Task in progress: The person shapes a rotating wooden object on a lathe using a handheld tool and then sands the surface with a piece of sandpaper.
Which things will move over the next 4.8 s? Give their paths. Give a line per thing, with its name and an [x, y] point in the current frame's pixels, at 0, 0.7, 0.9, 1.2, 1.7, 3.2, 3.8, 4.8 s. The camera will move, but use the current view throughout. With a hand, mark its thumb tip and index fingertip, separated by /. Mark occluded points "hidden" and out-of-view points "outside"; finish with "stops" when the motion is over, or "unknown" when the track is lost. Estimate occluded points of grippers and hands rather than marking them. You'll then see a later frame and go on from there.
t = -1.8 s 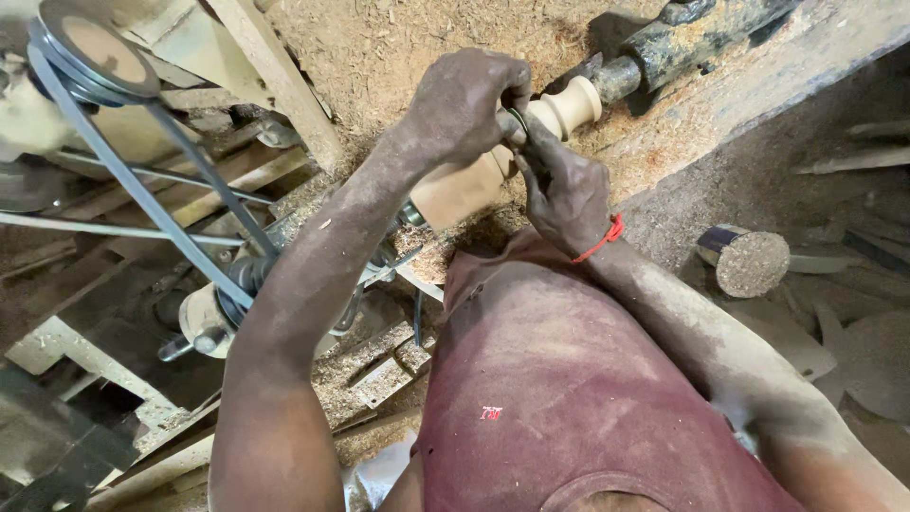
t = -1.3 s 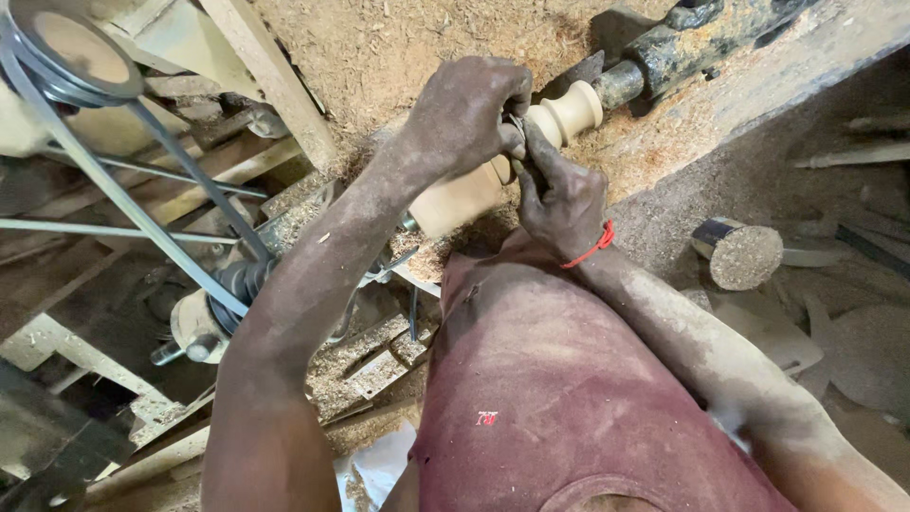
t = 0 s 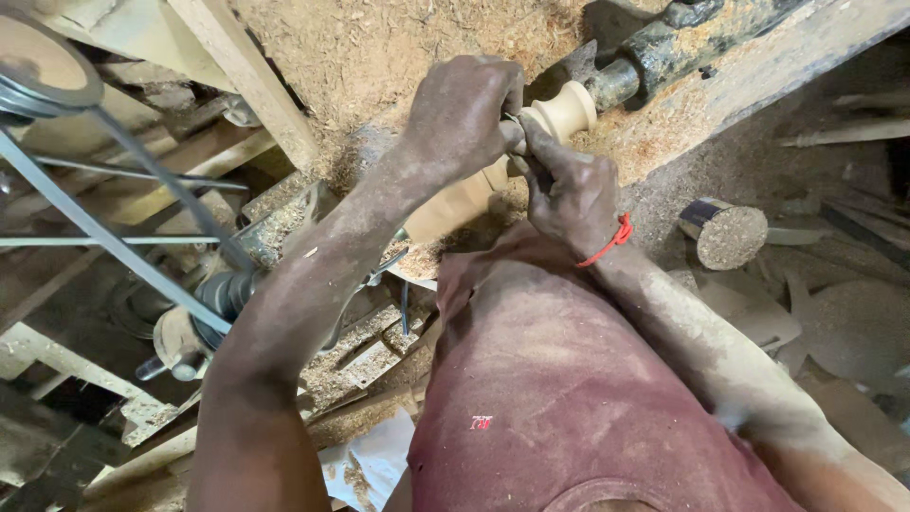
right hand: [515, 158]/[523, 119] [525, 169]/[519, 121] [525, 159]/[520, 122] [517, 162]/[518, 123] [528, 155]/[527, 110] [523, 167]/[524, 115] [527, 179]/[519, 124] [522, 171]/[535, 132]

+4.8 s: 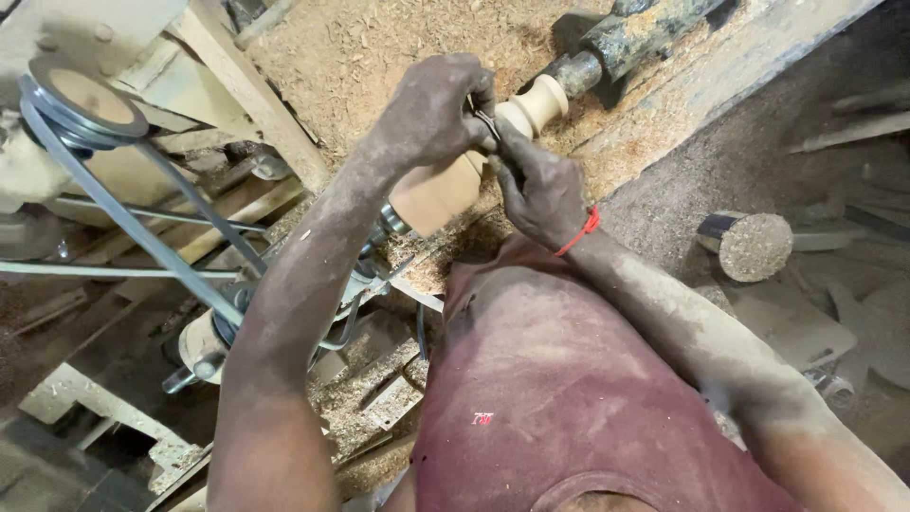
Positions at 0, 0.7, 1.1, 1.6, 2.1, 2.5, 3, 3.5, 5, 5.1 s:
green sandpaper strip: [488, 127] [488, 114] [484, 113] [476, 111] [470, 109] [462, 107] [477, 112] [484, 115] [502, 111] [503, 112]
left hand: [491, 129]/[476, 115] [484, 117]/[478, 110] [490, 122]/[479, 103] [491, 122]/[474, 103] [473, 120]/[459, 103] [461, 121]/[449, 104] [480, 114]/[468, 103] [472, 112]/[464, 107] [494, 116]/[496, 101] [493, 112]/[494, 100]
right hand: [495, 159]/[502, 122] [505, 172]/[501, 107] [503, 168]/[495, 106] [501, 158]/[490, 102] [500, 146]/[490, 94] [495, 139]/[490, 108] [509, 144]/[495, 99] [517, 166]/[505, 98] [516, 143]/[509, 92] [526, 148]/[508, 93]

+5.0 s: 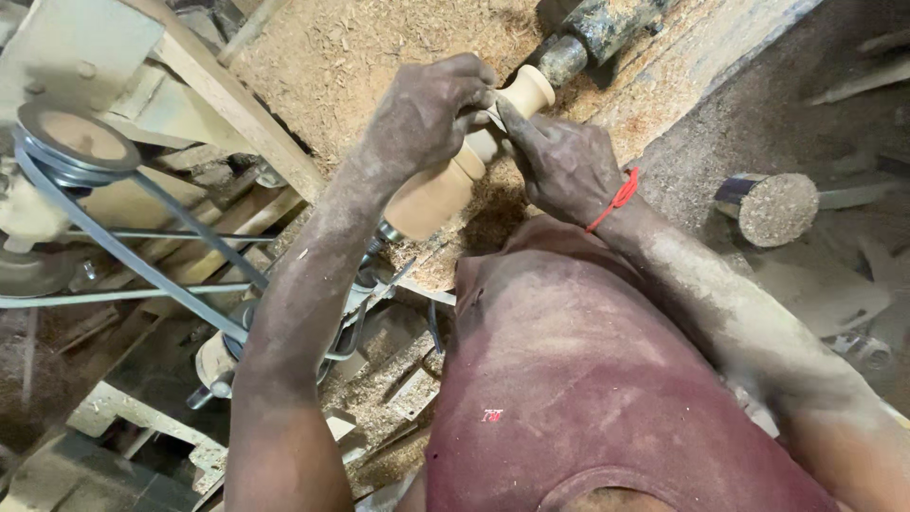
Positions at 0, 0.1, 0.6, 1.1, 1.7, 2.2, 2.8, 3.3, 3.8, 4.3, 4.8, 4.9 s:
green sandpaper strip: [495, 114] [496, 114] [492, 116] [487, 118] [481, 126] [481, 141] [470, 142] [444, 141] [439, 140] [436, 138] stops
left hand: [487, 118]/[488, 103] [485, 114]/[485, 103] [463, 103]/[473, 113] [476, 118]/[468, 119] [474, 126]/[465, 122] [470, 126]/[461, 119] [460, 136]/[460, 125] [441, 139]/[447, 126] [433, 138]/[445, 116] [432, 141]/[439, 116] [418, 136]/[438, 110] [420, 132]/[437, 113]
right hand: [512, 144]/[499, 94] [523, 148]/[499, 94] [518, 139]/[493, 99] [517, 132]/[487, 107] [524, 138]/[495, 112] [486, 158]/[483, 133] [484, 164]/[475, 138] [450, 180]/[445, 141] [451, 172]/[438, 133] [454, 167]/[449, 137] stops

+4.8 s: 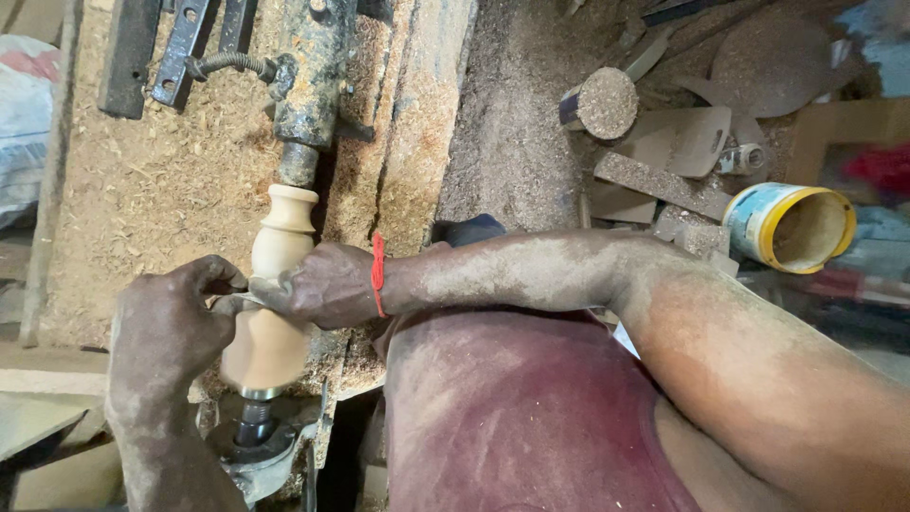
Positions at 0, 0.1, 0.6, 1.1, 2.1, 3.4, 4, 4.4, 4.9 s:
green sandpaper strip: [249, 297] [249, 298] [247, 294] [241, 316] [236, 290] [257, 269] [254, 270] [250, 264] [242, 255]
left hand: [237, 308]/[239, 274] [235, 305]/[239, 277] [236, 299]/[238, 274] [228, 316]/[225, 300] [219, 301]/[205, 279] [264, 277]/[244, 264] [245, 270]/[235, 257] [256, 270]/[241, 253] [257, 268]/[238, 252]
right hand: [286, 299]/[269, 285] [290, 299]/[269, 283] [294, 297]/[271, 281] [284, 315]/[261, 302] [250, 309]/[251, 300] [282, 281]/[262, 274] [276, 286]/[245, 271] [269, 285]/[238, 273] [258, 281]/[251, 269]

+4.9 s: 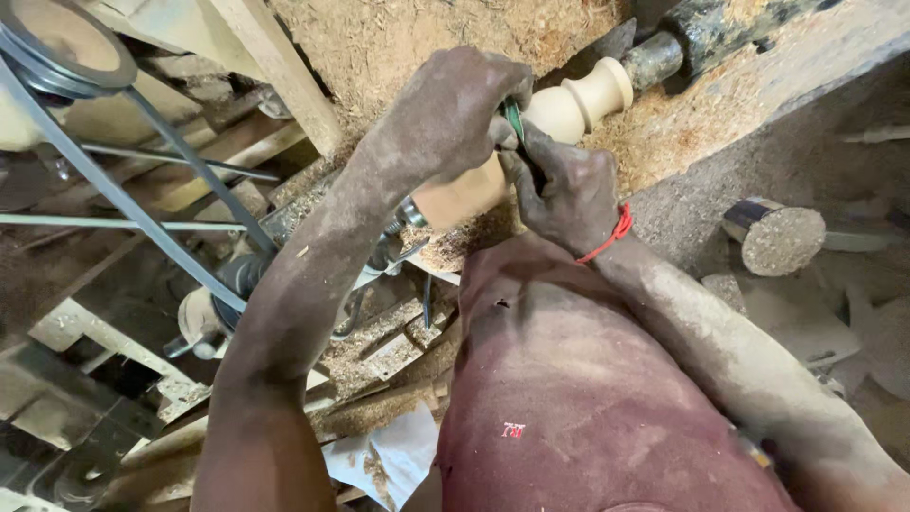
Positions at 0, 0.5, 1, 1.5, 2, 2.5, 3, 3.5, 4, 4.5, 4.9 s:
green sandpaper strip: [513, 119] [509, 123] [507, 135] [509, 136] [506, 134] [507, 133] [505, 129] [507, 130] [518, 141] [484, 143] [484, 141]
left hand: [505, 138]/[512, 113] [500, 128]/[503, 107] [508, 128]/[501, 112] [492, 133]/[498, 112] [501, 137]/[492, 119] [510, 142]/[489, 117] [505, 136]/[489, 116] [504, 130]/[491, 122] [502, 113]/[509, 114] [481, 138]/[485, 121] [478, 138]/[489, 126]
right hand: [504, 153]/[508, 137] [504, 153]/[509, 130] [507, 161]/[500, 138] [501, 168]/[507, 132] [508, 160]/[505, 133] [508, 161]/[506, 128] [514, 158]/[510, 132] [513, 161]/[506, 124] [520, 170]/[524, 132] [494, 183]/[486, 142] [498, 188]/[485, 139]

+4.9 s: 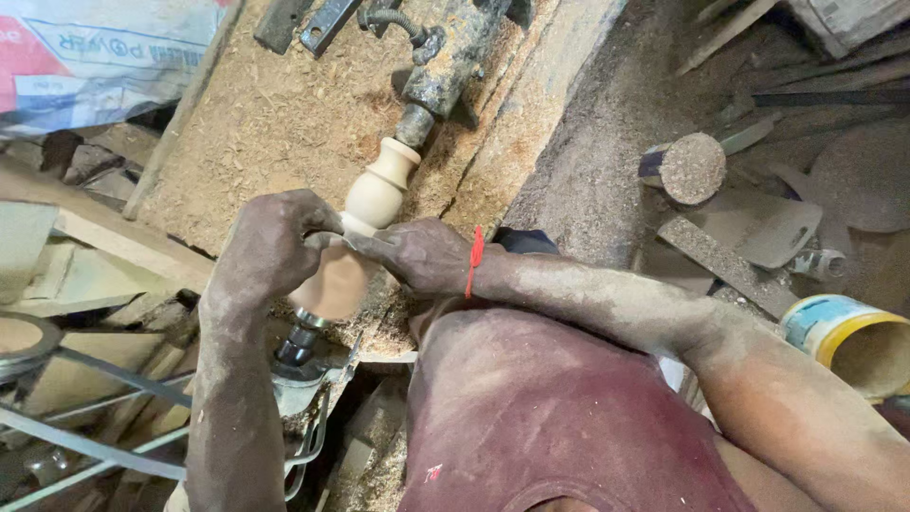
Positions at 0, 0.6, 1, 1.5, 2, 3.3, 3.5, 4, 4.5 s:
green sandpaper strip: [344, 236] [346, 247] [340, 250] [334, 246] [333, 248] [338, 209] [335, 217] [332, 208] [335, 195]
left hand: [332, 238]/[335, 225] [326, 239]/[336, 230] [325, 245]/[325, 236] [320, 241]/[321, 227] [322, 241]/[318, 227] [304, 195]/[317, 191] [298, 200]/[318, 194] [312, 194]/[311, 190] [331, 198]/[321, 186]
right hand: [386, 261]/[345, 234] [398, 273]/[350, 247] [369, 258]/[333, 239] [376, 263]/[324, 237] [362, 255]/[317, 236] [362, 217]/[342, 212] [364, 221]/[343, 216] [350, 216]/[332, 209] [351, 211]/[345, 209]

